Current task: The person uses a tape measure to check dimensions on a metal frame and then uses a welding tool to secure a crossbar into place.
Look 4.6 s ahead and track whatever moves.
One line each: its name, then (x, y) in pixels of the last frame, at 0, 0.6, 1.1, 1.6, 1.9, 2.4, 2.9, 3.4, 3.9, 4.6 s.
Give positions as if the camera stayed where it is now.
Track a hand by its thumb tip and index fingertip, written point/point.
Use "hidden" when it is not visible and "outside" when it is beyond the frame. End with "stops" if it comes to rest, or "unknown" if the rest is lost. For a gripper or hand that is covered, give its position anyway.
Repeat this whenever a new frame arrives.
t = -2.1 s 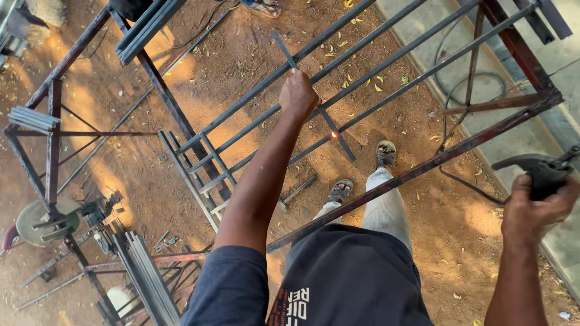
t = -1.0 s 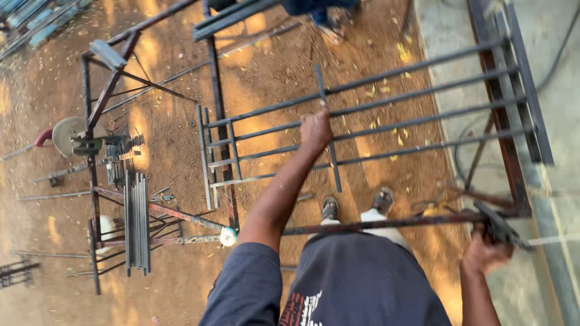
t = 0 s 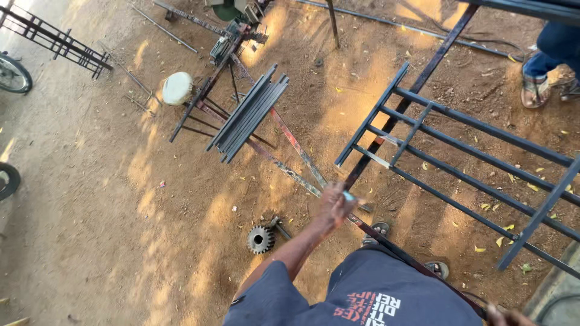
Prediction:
white and teal tape measure: (345, 197) (478, 295) (526, 317) outside outside outside outside outside outside hidden
short square steel bar: (411, 134) (399, 132) (440, 156) (505, 183) (509, 183) (518, 182) stops
left hand: (360, 203)/(353, 184) (401, 140)/(397, 136) (442, 158)/(440, 153) (505, 184)/(500, 182) (508, 182)/(503, 181) stops
right hand: (496, 306)/(504, 306) (472, 281)/(470, 276) (525, 305)/(522, 301) outside outside outside outside outside outside outside

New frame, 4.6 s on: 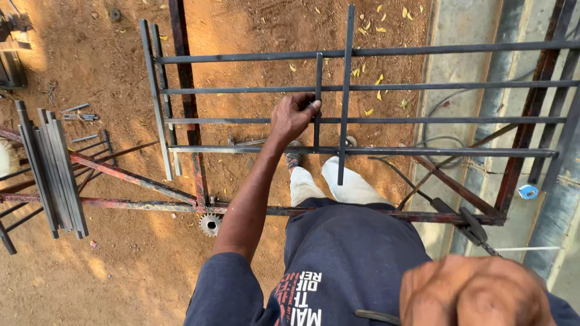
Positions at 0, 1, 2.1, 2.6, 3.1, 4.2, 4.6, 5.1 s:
white and teal tape measure: hidden (367, 201) (377, 192) (455, 136) (490, 76) (497, 54) (496, 53) (502, 52)
short square steel bar: (317, 102) (309, 107) (311, 103) (313, 97) (314, 92) stops
left hand: (318, 103)/(316, 100) (312, 107)/(309, 104) (311, 104)/(309, 99) (314, 97)/(311, 94) (315, 93)/(313, 92) stops
right hand: outside (357, 200)/(366, 193) (365, 188)/(374, 178) (443, 135)/(450, 130) (479, 83)/(479, 76) (483, 65)/(483, 60) (483, 63)/(481, 58) (488, 65)/(487, 58)

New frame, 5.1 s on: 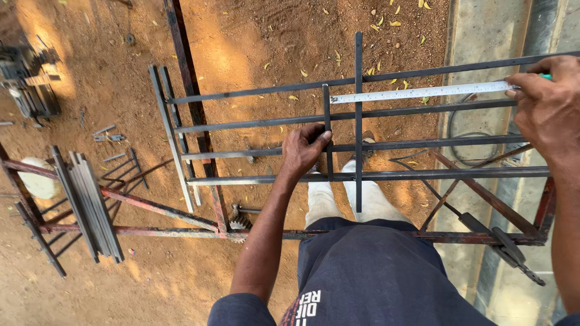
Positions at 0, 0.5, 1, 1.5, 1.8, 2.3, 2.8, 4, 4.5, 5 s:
white and teal tape measure: (538, 82) (517, 155) (512, 167) (509, 169) (510, 166) (509, 166) (537, 88) (517, 71) stops
right hand: (522, 95)/(521, 88) (510, 162)/(500, 156) (499, 173)/(498, 168) (496, 175)/(495, 171) (498, 174)/(497, 169) (494, 171)/(496, 168) (522, 98)/(514, 93) (499, 82)/(502, 76) stops

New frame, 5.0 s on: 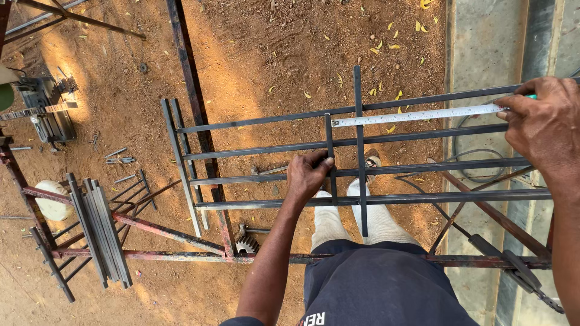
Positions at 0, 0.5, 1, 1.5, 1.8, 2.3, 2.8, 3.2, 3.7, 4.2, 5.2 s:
white and teal tape measure: (524, 101) (506, 154) (418, 247) (415, 267) (390, 276) (294, 256) (214, 271) (213, 272) (205, 277) (210, 280) (210, 280)
short square steel bar: (331, 158) (334, 162) (334, 165) (334, 175) (334, 175) (334, 175) (334, 175) (334, 175) (325, 179) (284, 231) (165, 269)
left hand: (330, 161)/(327, 153) (333, 165)/(331, 158) (333, 169)/(331, 161) (325, 181)/(317, 168) (322, 232)/(323, 221) (303, 270)/(282, 250) (226, 273)/(201, 267) (225, 272)/(196, 266) (214, 264)/(190, 259) (232, 283)/(229, 262) (168, 279)/(164, 274)
right hand: (507, 113)/(508, 107) (495, 165)/(493, 151) (406, 251)/(405, 235) (400, 271)/(402, 254) (380, 279)/(381, 260) (328, 302)/(327, 268) (321, 290)/(321, 263) (332, 268)/(338, 252) (316, 206)/(331, 195) (285, 264)/(286, 243) (305, 199)/(303, 189)

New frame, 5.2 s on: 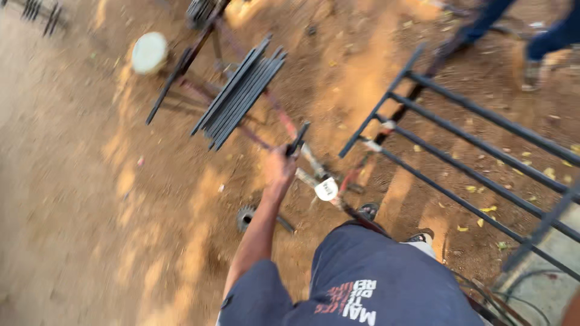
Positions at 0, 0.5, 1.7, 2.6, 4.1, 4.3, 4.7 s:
white and teal tape measure: (326, 189) (326, 189) (328, 190) (506, 298) outside outside outside
short square steel bar: (295, 148) (293, 147) (277, 155) stops
short square steel bar: hidden hidden (525, 190) (543, 199) (546, 186) stops
left hand: (295, 156)/(292, 150) (294, 149)/(293, 139) (339, 200)/(335, 177) (502, 286)/(492, 272) (557, 185)/(553, 166) stops

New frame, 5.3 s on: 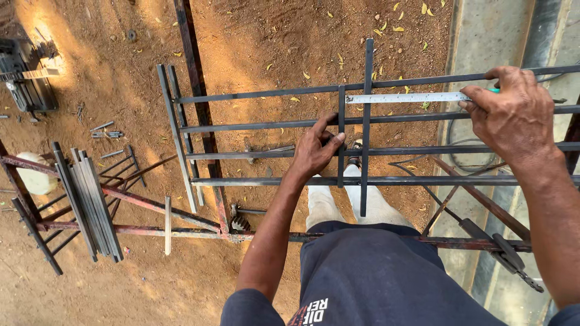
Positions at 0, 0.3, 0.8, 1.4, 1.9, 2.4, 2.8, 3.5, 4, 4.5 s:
white and teal tape measure: (486, 95) (486, 90) (485, 89) (502, 100) (480, 89) (473, 88) (474, 88) (475, 87) (475, 88) (482, 98)
right hand: (467, 104)/(470, 97) (465, 100)/(469, 91) (469, 99)/(474, 94) (482, 113)/(483, 101) (459, 98)/(463, 91) (457, 99)/(458, 88) (456, 99)/(459, 90) (459, 98)/(459, 89) (459, 99)/(460, 90) (460, 112)/(461, 105)

